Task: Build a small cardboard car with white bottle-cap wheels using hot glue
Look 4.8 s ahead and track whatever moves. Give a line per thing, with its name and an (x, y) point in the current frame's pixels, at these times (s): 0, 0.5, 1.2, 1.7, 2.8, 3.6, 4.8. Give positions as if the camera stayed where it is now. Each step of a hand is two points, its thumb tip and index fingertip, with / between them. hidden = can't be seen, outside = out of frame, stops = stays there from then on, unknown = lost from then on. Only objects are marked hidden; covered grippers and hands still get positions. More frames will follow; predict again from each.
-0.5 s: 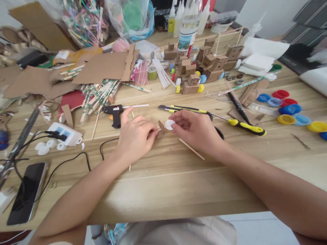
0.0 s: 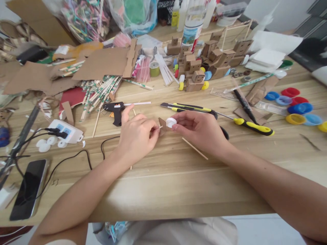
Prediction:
white bottle cap: (171, 122) (169, 122) (173, 125) (173, 125) (98, 120) (132, 123) (143, 133)
cardboard bracket with axle and wheel: (160, 127) (160, 126) (159, 130) (158, 130) (88, 132) (120, 131) (130, 139)
black hot glue gun: (115, 109) (115, 109) (115, 109) (115, 109) (116, 109) (157, 102) (161, 113)
left hand: (157, 129)/(158, 137) (154, 127)/(155, 134) (156, 129)/(153, 135) (157, 129)/(154, 135) (86, 133)/(89, 137) (119, 132)/(117, 138) (127, 137)/(128, 144)
right hand: (169, 125)/(167, 123) (172, 126)/(164, 123) (172, 131)/(168, 125) (171, 133)/(167, 123) (115, 119)/(119, 119) (138, 117)/(149, 113) (132, 137)/(143, 126)

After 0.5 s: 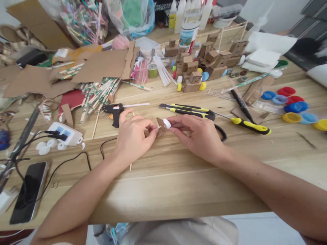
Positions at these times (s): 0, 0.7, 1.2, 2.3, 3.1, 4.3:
white bottle cap: (167, 123) (171, 126) (171, 125) (97, 122) (130, 124) (142, 134)
cardboard bracket with axle and wheel: (158, 127) (157, 131) (156, 131) (87, 134) (119, 132) (129, 141)
black hot glue gun: (113, 110) (113, 110) (113, 110) (115, 111) (155, 103) (159, 115)
left hand: (153, 128)/(154, 134) (155, 129)/(151, 136) (155, 130)/(152, 135) (86, 134)/(88, 139) (117, 133)/(116, 139) (126, 139)/(127, 146)
right hand: (171, 127)/(162, 124) (170, 132)/(166, 126) (169, 133)/(165, 124) (114, 121)/(119, 121) (136, 119)/(148, 114) (131, 139)/(141, 127)

